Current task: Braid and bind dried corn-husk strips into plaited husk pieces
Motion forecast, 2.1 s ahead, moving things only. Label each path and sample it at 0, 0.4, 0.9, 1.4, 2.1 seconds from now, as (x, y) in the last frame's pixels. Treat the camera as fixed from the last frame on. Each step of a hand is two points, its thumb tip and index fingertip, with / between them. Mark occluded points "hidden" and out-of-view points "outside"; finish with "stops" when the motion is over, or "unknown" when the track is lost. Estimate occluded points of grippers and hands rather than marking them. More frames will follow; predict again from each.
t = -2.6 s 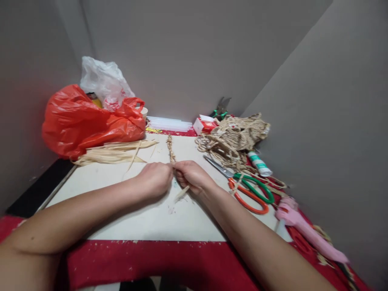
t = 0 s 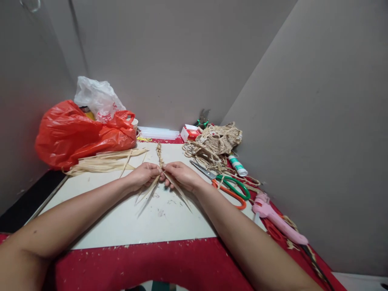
left hand: (166, 170)/(162, 179) (166, 173)/(164, 179) (165, 175)/(163, 179) (161, 181)/(160, 183) (131, 153)/(128, 154)
right hand: (161, 167)/(161, 176) (159, 170)/(167, 181) (161, 171)/(168, 177) (160, 172)/(169, 177) (161, 172)/(161, 176)

